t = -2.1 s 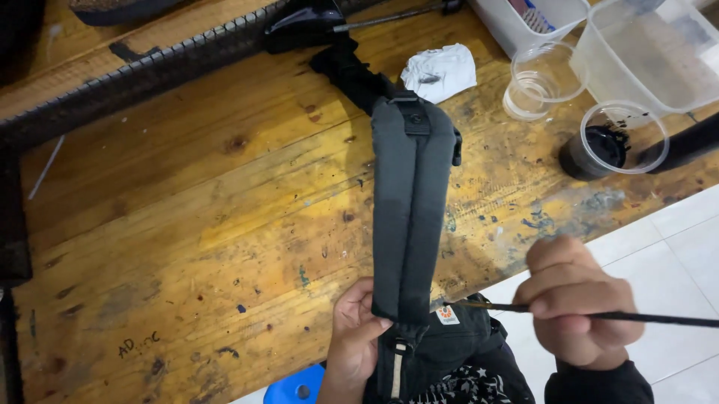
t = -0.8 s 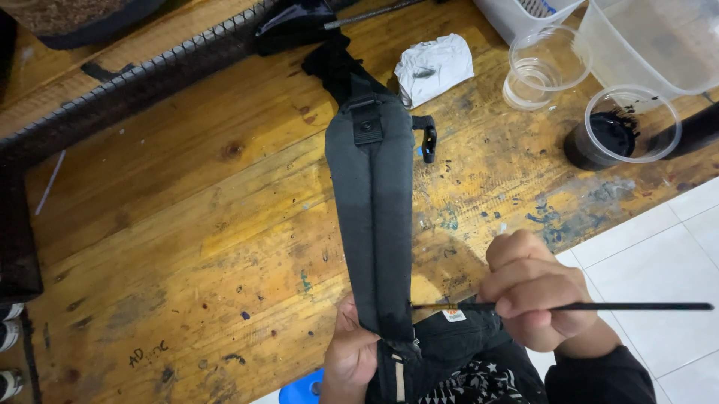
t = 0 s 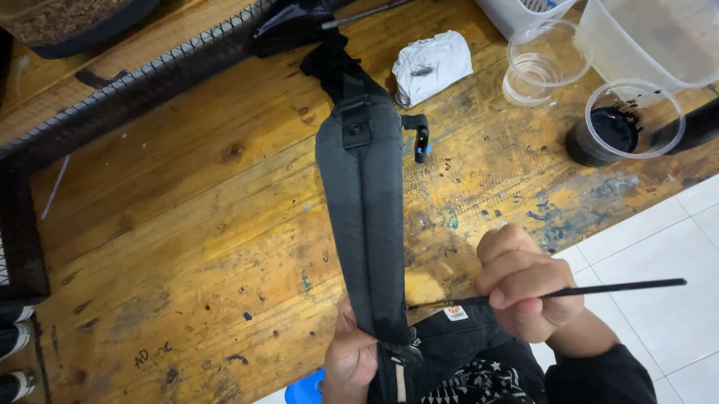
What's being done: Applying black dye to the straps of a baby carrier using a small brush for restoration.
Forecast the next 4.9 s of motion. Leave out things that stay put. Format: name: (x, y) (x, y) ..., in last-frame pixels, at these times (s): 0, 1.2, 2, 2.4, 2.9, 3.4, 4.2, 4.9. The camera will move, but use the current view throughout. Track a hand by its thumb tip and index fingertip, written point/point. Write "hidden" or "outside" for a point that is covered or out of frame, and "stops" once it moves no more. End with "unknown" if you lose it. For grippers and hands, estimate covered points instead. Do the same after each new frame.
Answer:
thin black paintbrush: (547, 294) (547, 326) (524, 370) (545, 361) (527, 372) (545, 348) (548, 305) (541, 298)
right hand: (524, 302)/(499, 304) (528, 327)/(503, 324) (501, 371)/(482, 358) (516, 360)/(496, 353) (497, 368)/(482, 349) (548, 355)/(512, 338) (521, 310)/(497, 301) (518, 303)/(495, 299)

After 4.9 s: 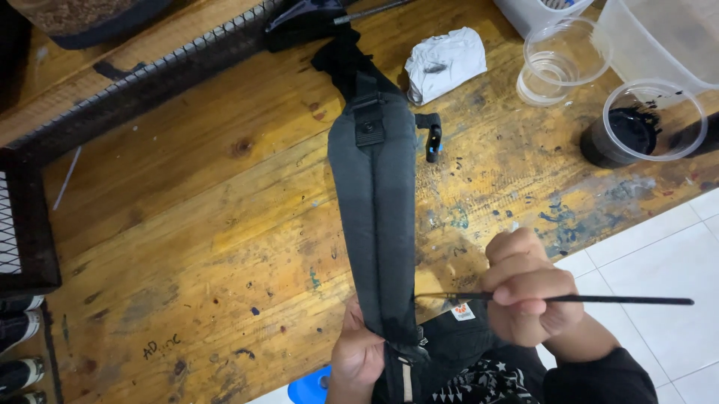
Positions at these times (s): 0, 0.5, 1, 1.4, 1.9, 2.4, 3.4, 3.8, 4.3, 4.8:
black baby carrier with padded strap: (377, 238) (375, 238) (373, 237) (374, 239) (372, 238) (377, 239) (394, 237) stops
thin black paintbrush: (555, 299) (550, 275) (559, 315) (552, 330) (545, 332) (538, 372) (487, 379) (496, 379) (510, 373) (498, 383)
right hand: (532, 303)/(508, 299) (536, 279)/(508, 279) (561, 323)/(525, 309) (548, 333)/(524, 323) (533, 337)/(508, 330) (532, 387)/(496, 361) (487, 367)/(482, 372) (486, 374)/(492, 370) (515, 345)/(526, 373) (481, 378)/(495, 379)

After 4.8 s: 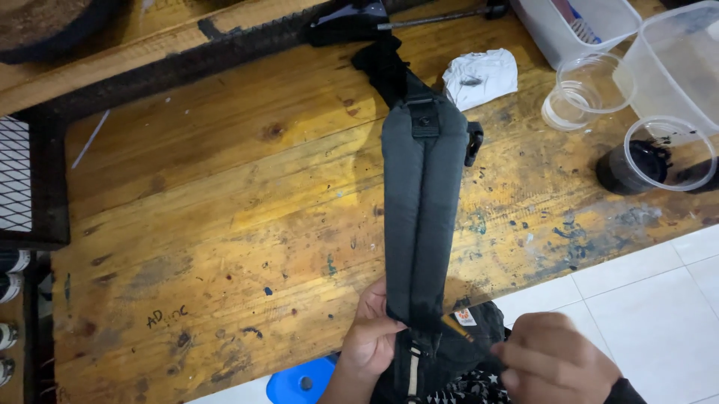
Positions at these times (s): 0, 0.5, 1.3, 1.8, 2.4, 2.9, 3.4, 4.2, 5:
black baby carrier with padded strap: (419, 231) (413, 228) (402, 227) (415, 225) (432, 226) (437, 227) stops
thin black paintbrush: (517, 373) outside outside outside (574, 252) (539, 244) (535, 243) (548, 256) (556, 268)
left hand: (409, 319)/(413, 278) (409, 321)/(405, 277) (403, 315)/(397, 274) (409, 316)/(406, 276) (410, 315)/(411, 280) stops
right hand: (501, 367)/(514, 369) outside outside/(694, 171) outside (557, 267)/(542, 263) (498, 273)/(480, 286) (491, 267)/(475, 276) (495, 278)/(479, 285) (506, 281)/(487, 282)

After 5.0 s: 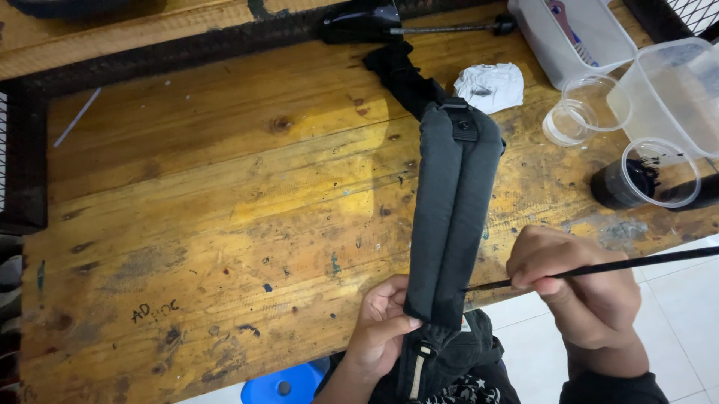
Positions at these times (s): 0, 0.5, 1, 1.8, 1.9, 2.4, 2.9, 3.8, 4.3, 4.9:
black baby carrier with padded strap: (446, 231) (445, 233) (445, 232) (444, 232) (444, 232) (444, 233) (444, 233) (444, 233) (443, 234) (471, 226)
thin black paintbrush: (590, 269) (592, 257) (593, 268) (594, 296) (593, 293) (596, 305) (603, 323) (608, 359) (673, 331) outside
left hand: (419, 317)/(421, 282) (418, 317)/(420, 285) (418, 317)/(420, 284) (417, 316)/(420, 284) (416, 316)/(418, 283) (417, 317)/(419, 284) (419, 318)/(419, 285) (420, 318)/(421, 286) (419, 317)/(421, 284) (442, 303)/(436, 269)
right hand: (540, 281)/(516, 282) (543, 273)/(519, 274) (546, 278)/(523, 280) (527, 303)/(504, 305) (533, 298)/(509, 300) (523, 303)/(500, 303) (534, 318)/(509, 319) (534, 347)/(508, 341) (687, 322)/(640, 319) outside/(687, 188)

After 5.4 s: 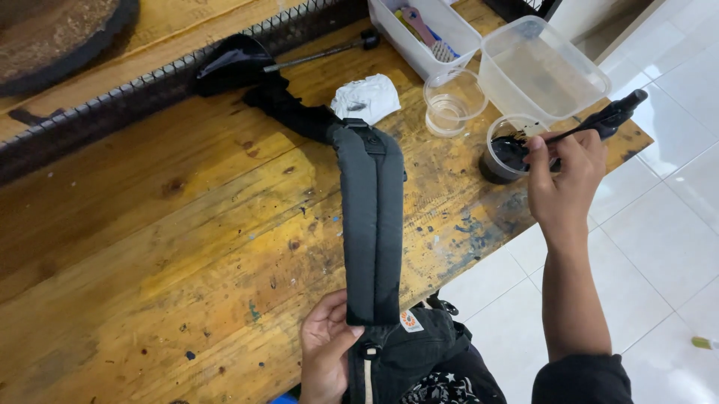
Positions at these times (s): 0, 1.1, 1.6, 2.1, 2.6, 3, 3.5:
black baby carrier with padded strap: (375, 242) (385, 239) stops
thin black paintbrush: (573, 132) (512, 264) (449, 261) (447, 274) (448, 275) (445, 281) (443, 270)
right hand: (535, 136)/(530, 161) (493, 274)/(480, 275) (410, 285)/(402, 295) (407, 295)/(402, 303) (408, 295)/(403, 303) (404, 298)/(400, 307) (400, 290)/(396, 295)

